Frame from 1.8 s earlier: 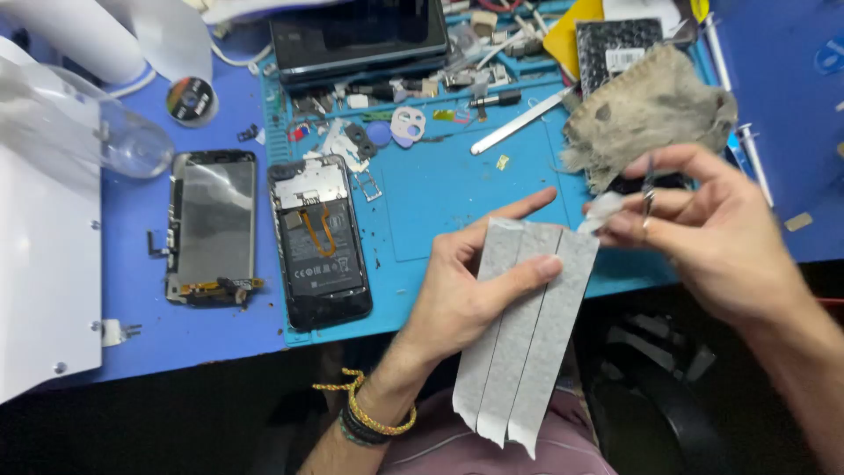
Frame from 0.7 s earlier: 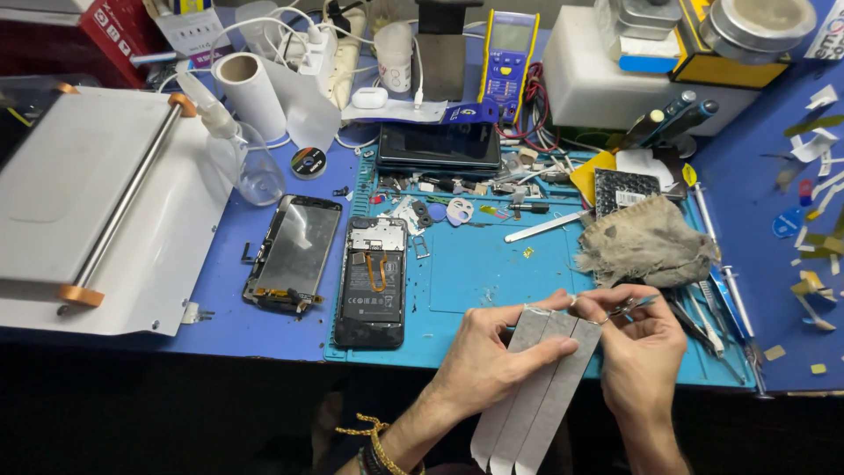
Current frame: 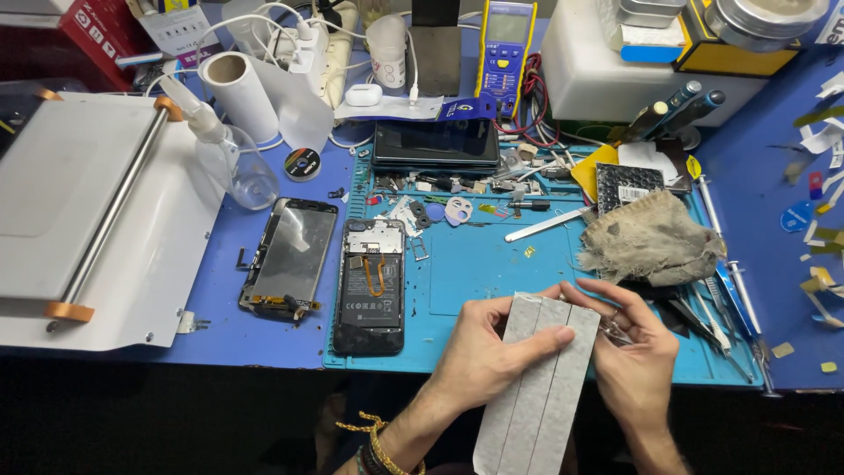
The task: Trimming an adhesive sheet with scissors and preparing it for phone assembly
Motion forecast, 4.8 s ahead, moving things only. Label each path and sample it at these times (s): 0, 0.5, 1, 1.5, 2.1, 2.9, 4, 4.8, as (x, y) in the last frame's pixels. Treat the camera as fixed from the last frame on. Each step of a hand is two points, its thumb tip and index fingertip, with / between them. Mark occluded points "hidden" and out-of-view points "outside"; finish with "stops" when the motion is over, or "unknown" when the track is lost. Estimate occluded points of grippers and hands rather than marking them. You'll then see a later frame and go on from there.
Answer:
grey adhesive sheet: (535, 388) (534, 395) (532, 403) (524, 388) (530, 382) (518, 386) (608, 305) (465, 272)
small metal scissors: (617, 335) (683, 331) (776, 437) hidden hidden (572, 293) (733, 250) (634, 290)
small white adhesive scrap: (605, 304) (627, 307) hidden hidden hidden hidden hidden hidden
left hand: (568, 334)/(568, 303) (569, 339)/(567, 328) (570, 344)/(570, 330) (555, 326)/(555, 302) (558, 321)/(553, 320) (564, 350)/(513, 358) (530, 301)/(544, 273) (519, 289)/(508, 263)
right hand: (564, 320)/(583, 284) (630, 313)/(636, 298) (708, 410)/(728, 415) outside outside (531, 303)/(527, 291) (693, 258)/(688, 252) (584, 287)/(588, 267)

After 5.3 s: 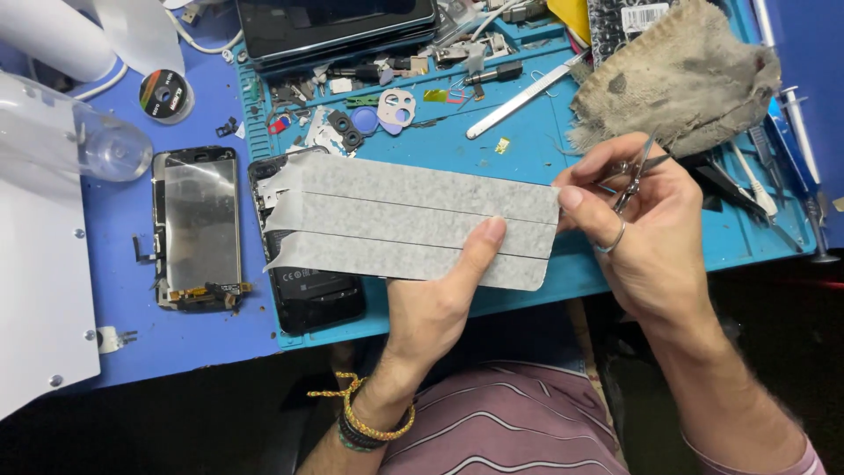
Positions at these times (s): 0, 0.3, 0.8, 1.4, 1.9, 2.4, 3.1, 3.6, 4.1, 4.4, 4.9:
small metal scissors: (630, 186) (621, 192) (626, 198) (623, 199) (624, 187) (616, 194) (640, 190) (639, 194) (622, 251) (578, 241) (574, 239)
left hand: (496, 230)/(481, 198) (494, 226)/(475, 193) (493, 225)/(475, 195) (487, 221)/(470, 190) (492, 223)/(477, 191) (481, 222)/(464, 192) (485, 222)/(466, 185) (482, 220)/(463, 181) (473, 225)/(462, 179) (476, 231)/(470, 188) (487, 236)/(492, 188)
right hand: (559, 193)/(585, 173) (553, 210)/(585, 175) (551, 208)/(582, 177) (549, 211)/(585, 177) (550, 197)/(587, 165) (546, 219)/(575, 178) (560, 190)/(594, 166) (554, 195)/(592, 171) (546, 297)/(585, 247) (525, 309)/(613, 263) (523, 306)/(597, 262)

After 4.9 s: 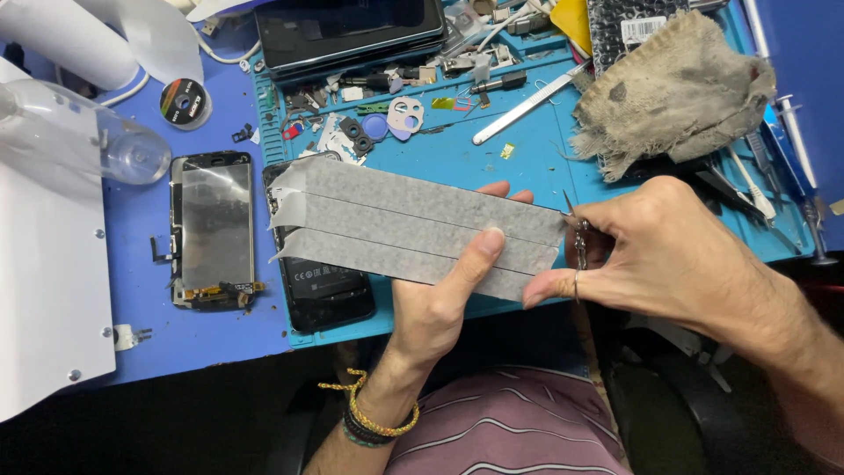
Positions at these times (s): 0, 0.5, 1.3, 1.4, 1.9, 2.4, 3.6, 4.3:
grey adhesive sheet: (417, 228) (418, 227) (422, 228) (418, 224) (440, 221) (491, 232) (513, 321) (507, 323)
small metal scissors: (580, 240) (582, 243) (607, 234) (641, 214) (641, 208) (656, 288) (637, 248) (588, 253)
left hand: (497, 236)/(500, 190) (500, 236)/(500, 191) (500, 237)/(506, 192) (494, 233)/(495, 189) (509, 239)/(522, 197) (499, 220)/(503, 210) (519, 245)/(550, 238) (518, 256)/(507, 281)
right hand: (531, 305)/(603, 263) (532, 309)/(615, 263) (572, 283)/(641, 264) (584, 268)/(645, 259) (573, 238)/(580, 250) (591, 320)/(605, 333) (588, 311)/(607, 257) (557, 331)/(642, 259)

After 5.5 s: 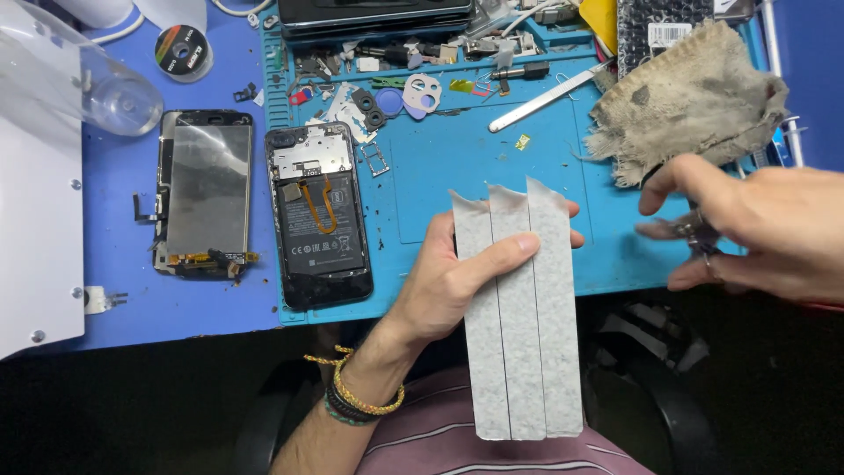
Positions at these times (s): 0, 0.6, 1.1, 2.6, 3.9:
small metal scissors: (694, 232) (674, 194) (657, 222) (589, 241) (615, 243)
left hand: (534, 240)/(569, 215) (532, 237)/(564, 214) (535, 236)/(564, 211) (542, 245)/(534, 254) (547, 253)/(550, 253)
right hand: (672, 282)/(663, 207) (653, 244)/(708, 181) (665, 252)/(615, 191) (568, 316)/(646, 248) (589, 317)/(671, 243)

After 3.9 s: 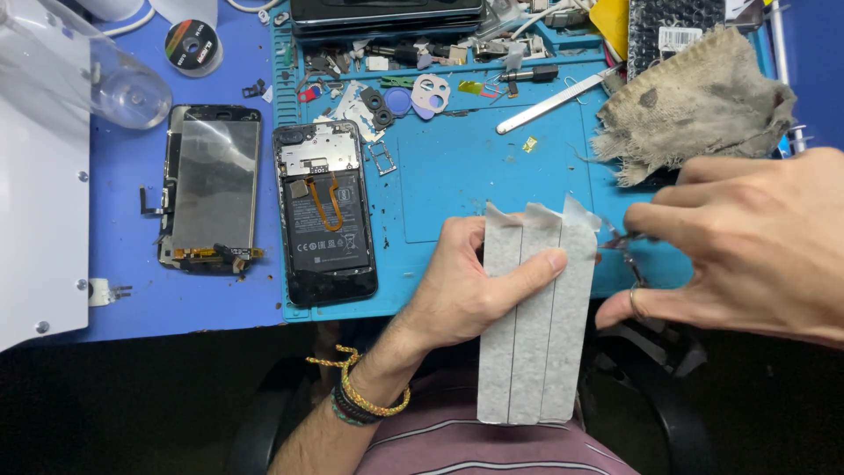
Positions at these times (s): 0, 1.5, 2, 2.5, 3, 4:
small metal scissors: (624, 248) (610, 246) (611, 247) (605, 238) (621, 249) (612, 251)
left hand: (559, 256)/(561, 257) (559, 255)/(553, 264) (557, 256)/(559, 259) (552, 251)/(550, 259) (559, 262)/(567, 261) (567, 277)/(544, 288)
right hand: (596, 322)/(680, 250) (590, 323)/(623, 242) (600, 325)/(651, 253) (587, 310)/(643, 246) (613, 333)/(653, 251) (608, 329)/(654, 242)

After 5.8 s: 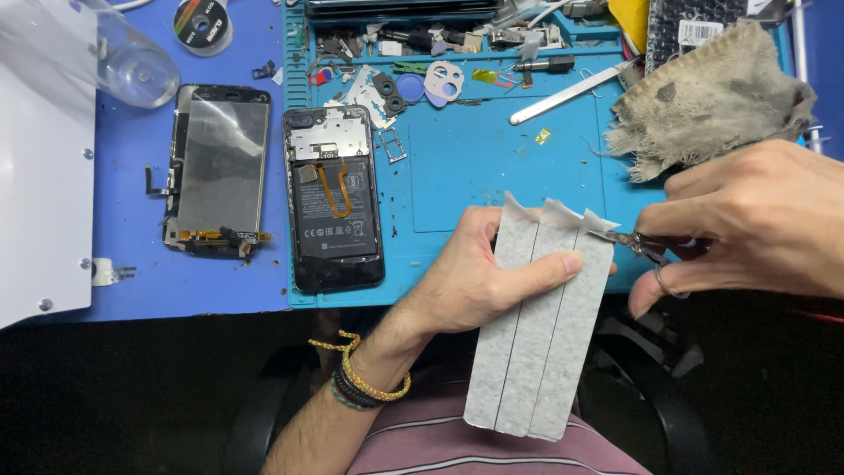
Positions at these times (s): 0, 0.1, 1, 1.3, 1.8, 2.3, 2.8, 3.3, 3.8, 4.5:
grey adhesive sheet: (538, 321) (538, 321) (536, 324) (534, 323) (538, 324) (536, 326) (537, 325) (539, 325) (551, 306) (558, 245)
small metal scissors: (637, 244) (638, 246) (631, 245) (636, 243) (635, 245) (632, 247) (634, 242) (632, 233) (676, 216) (656, 194)
crumpled white adhesive scrap: hidden hidden (605, 234) (602, 233) (605, 233) (605, 239) (602, 237) (599, 233) (654, 214) (629, 194)
left hand: (581, 261)/(603, 256) (580, 265)/(592, 259) (580, 270)/(572, 274) (583, 268)/(599, 267) (581, 269)/(557, 280) (583, 274)/(562, 276) (586, 271)/(553, 282) (584, 269)/(540, 282) (573, 236)/(544, 260) (547, 216)/(537, 126)
right hand: (637, 303)/(685, 249) (638, 307)/(687, 250) (629, 324)/(671, 245) (638, 317)/(689, 247) (628, 322)/(663, 245) (627, 329)/(656, 245) (633, 312)/(649, 235) (617, 278)/(665, 224) (633, 264)/(677, 174) (655, 163)/(665, 152)

